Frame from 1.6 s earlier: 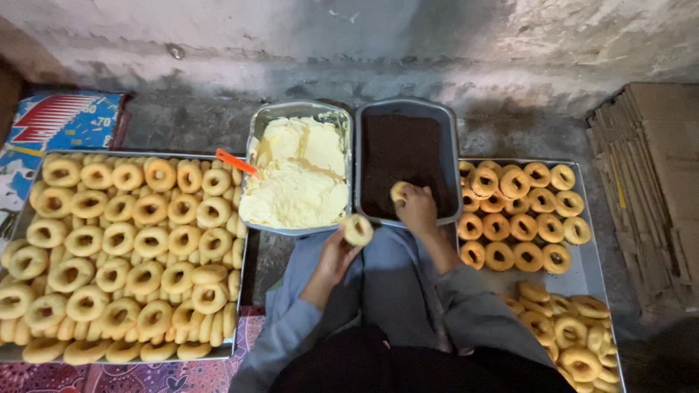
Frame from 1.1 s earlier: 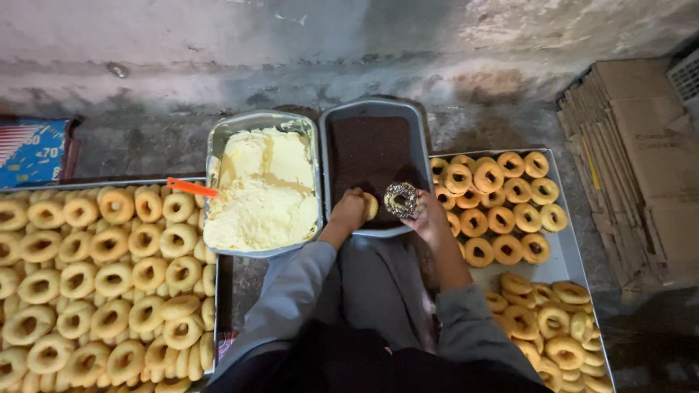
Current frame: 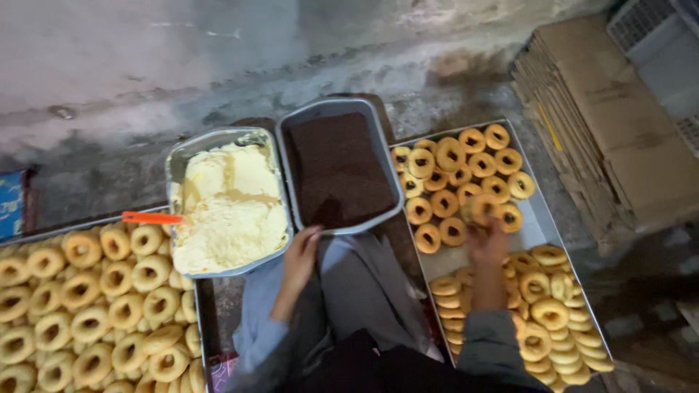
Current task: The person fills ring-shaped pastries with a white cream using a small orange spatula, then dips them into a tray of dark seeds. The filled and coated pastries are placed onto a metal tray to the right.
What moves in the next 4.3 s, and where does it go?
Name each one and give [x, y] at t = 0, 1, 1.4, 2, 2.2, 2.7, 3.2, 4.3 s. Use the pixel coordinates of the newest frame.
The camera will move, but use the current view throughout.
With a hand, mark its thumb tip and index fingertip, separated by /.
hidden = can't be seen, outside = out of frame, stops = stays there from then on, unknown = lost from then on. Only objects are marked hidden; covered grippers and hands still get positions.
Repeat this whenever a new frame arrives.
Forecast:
ring-shaped pastry: [482, 209] [535, 210] [529, 210] stops
ring-shaped pastry: hidden hidden hidden hidden hidden hidden [398, 265] [218, 250]
ring-shaped pastry: hidden hidden hidden hidden hidden hidden [396, 276] [231, 302]
left hand: [314, 237]/[317, 231] [316, 300]/[301, 278] [315, 299]/[301, 277] [313, 305]/[300, 282] [313, 306]/[300, 285] [312, 312]/[299, 290] [334, 299]/[323, 283] [204, 310]/[223, 295]
right hand: [491, 212]/[483, 206] [536, 201]/[532, 209] [529, 211]/[565, 217] [482, 259]/[485, 255] [482, 260]/[487, 254] [480, 262]/[488, 249] [407, 269]/[397, 244] [221, 263]/[208, 256]

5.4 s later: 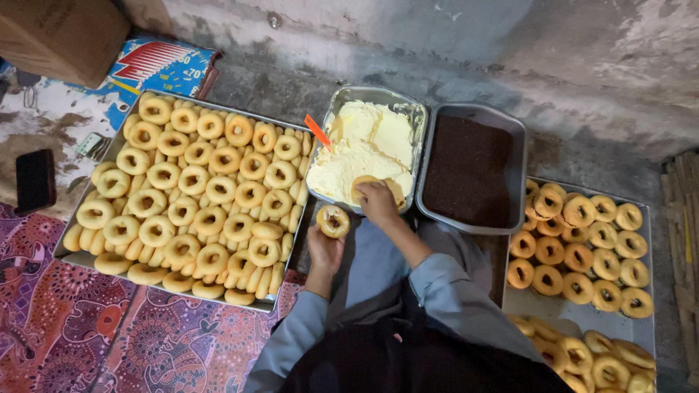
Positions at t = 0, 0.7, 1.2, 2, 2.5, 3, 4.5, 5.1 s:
ring-shaped pastry: [366, 189] [350, 201] [338, 224] [364, 211] [475, 197] [496, 203] [619, 223] [612, 223]
ring-shaped pastry: [332, 222] [334, 226] [332, 231] [351, 231] [450, 210] [460, 196] hidden hidden
left hand: [318, 222]/[330, 211] [319, 225]/[330, 214] [314, 222]/[333, 213] [335, 224]/[352, 216] [451, 208]/[446, 207] [451, 192]/[455, 195] [482, 260]/[483, 252] [483, 259]/[483, 253]
right hand: [361, 195]/[356, 185] [347, 216]/[343, 205] [349, 237]/[341, 227] [371, 226]/[362, 217] [482, 199]/[481, 190] [508, 206]/[505, 194] [633, 223]/[625, 224] [672, 266]/[690, 295]

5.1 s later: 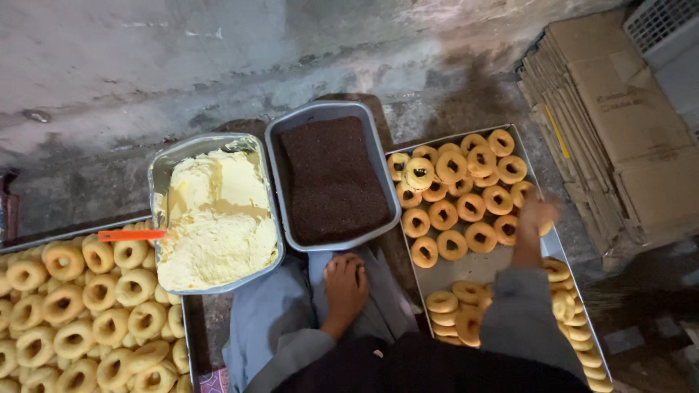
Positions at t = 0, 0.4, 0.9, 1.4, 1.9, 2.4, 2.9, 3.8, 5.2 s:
ring-shaped pastry: hidden hidden [410, 251] [248, 321] [187, 329] [160, 306] [169, 307] [171, 319] [226, 278]
ring-shaped pastry: hidden hidden [418, 264] [249, 299] [202, 310] [193, 305] [200, 301] [210, 303] [249, 279]
left hand: [362, 268]/[360, 262] [360, 273]/[358, 266] [342, 262]/[345, 248] [234, 289]/[257, 275] [183, 321]/[201, 298] [171, 314]/[189, 288] [185, 310]/[194, 290] [189, 307]/[203, 288] [230, 282]/[245, 265]
right hand: [531, 180]/[556, 196] [535, 269]/[563, 276] [409, 249]/[427, 230] [263, 303]/[257, 290] [205, 319]/[202, 302] [194, 309]/[179, 303] [199, 307]/[187, 301] [207, 309]/[193, 306] [254, 275]/[244, 267]

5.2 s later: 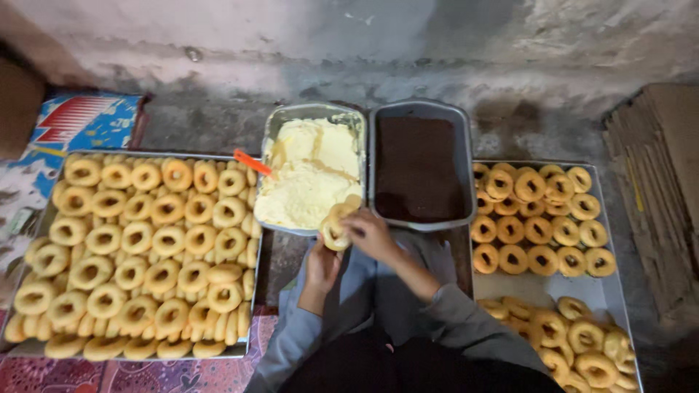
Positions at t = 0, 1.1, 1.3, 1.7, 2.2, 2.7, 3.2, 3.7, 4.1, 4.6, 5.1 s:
metal tray of sandwiched and plain pastries: [544, 286] [544, 286] [544, 286] [544, 286] [544, 286] [544, 286] [544, 286] [544, 286] [544, 261] [538, 253] [538, 253]
ring-shaped pastry: [343, 217] [431, 174] [427, 174] [504, 194] [617, 198] [604, 190] [588, 169] stops
ring-shaped pastry: [334, 236] [403, 195] [405, 196] [490, 207] hidden hidden hidden hidden hidden hidden hidden
left hand: [318, 233]/[333, 223] [394, 195]/[404, 190] [398, 193]/[407, 188] [423, 203]/[421, 196] [435, 262]/[435, 257] [438, 260]/[438, 256] [437, 260]/[438, 257] [434, 263]/[434, 260] [430, 263]/[433, 259] [424, 268]/[427, 264] [418, 270]/[420, 266]
right hand: [350, 229]/[346, 219] [428, 191]/[427, 182] [427, 188]/[431, 175] [509, 206]/[501, 202] [614, 202]/[612, 201] [607, 203]/[608, 210] [592, 354]/[604, 378] outside [582, 389]/outside [541, 288]/[558, 280] [512, 311]/[521, 298]

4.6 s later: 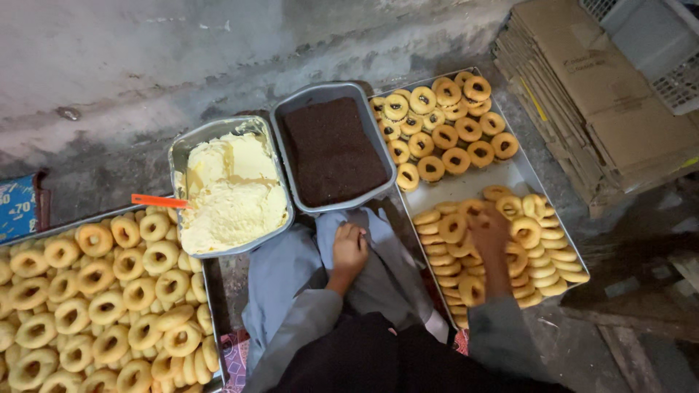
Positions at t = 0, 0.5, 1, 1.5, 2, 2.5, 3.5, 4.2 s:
orange spatula: [159, 201] [159, 201] [159, 201] [159, 201] [159, 201] [159, 201] [160, 174] [226, 121]
ring-shaped pastry: hidden hidden hidden hidden [379, 207] [297, 233] [280, 258] [276, 258]
ring-shaped pastry: hidden hidden hidden hidden [371, 237] [275, 273] [288, 254] [287, 249]
left hand: [361, 238]/[361, 233] [355, 241]/[356, 238] [354, 241]/[355, 238] [345, 249]/[346, 245] [353, 248]/[354, 236] [271, 266]/[271, 264] [273, 258]/[256, 247] [270, 257]/[260, 245]
right hand: [471, 216]/[483, 203] [457, 245]/[462, 230] [466, 254]/[480, 233] [432, 227]/[427, 213] [381, 217]/[375, 212] [298, 234]/[295, 225] [172, 197]/[163, 183] [238, 117]/[236, 116]

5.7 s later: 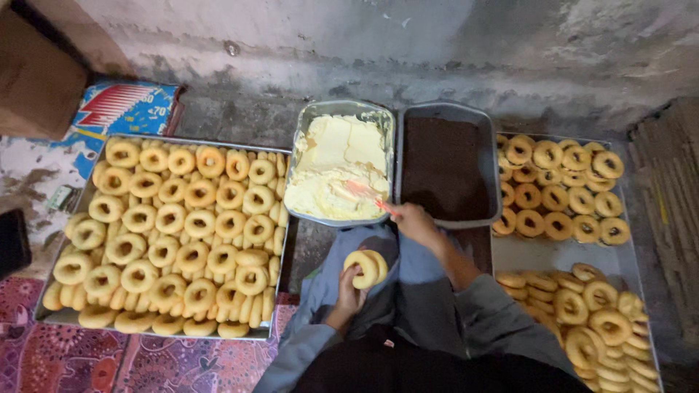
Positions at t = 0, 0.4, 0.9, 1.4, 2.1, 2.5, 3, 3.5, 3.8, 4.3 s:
orange spatula: [377, 202] [377, 196] [383, 197] [322, 168] [297, 161] stops
ring-shaped pastry: [360, 269] [371, 273] [365, 272] [367, 269] [328, 222] [349, 187] [346, 189] [354, 188] [329, 216] [342, 212]
ring-shaped pastry: [376, 266] [384, 269] [380, 269] [382, 267] [324, 237] stops
left hand: [356, 266]/[363, 250] [369, 272]/[373, 263] [363, 269]/[368, 265] [365, 267]/[370, 261] [307, 229]/[320, 223] [307, 229]/[319, 228] [299, 227]/[316, 217] [307, 230]/[321, 218] stops
right hand: [395, 217]/[384, 204] [384, 208]/[379, 195] [392, 218]/[384, 201] [329, 160]/[332, 157] [322, 233]/[321, 229] [345, 203]/[339, 193] [345, 204]/[334, 198] [347, 202]/[341, 194] [332, 232]/[324, 224] [341, 232]/[334, 224]

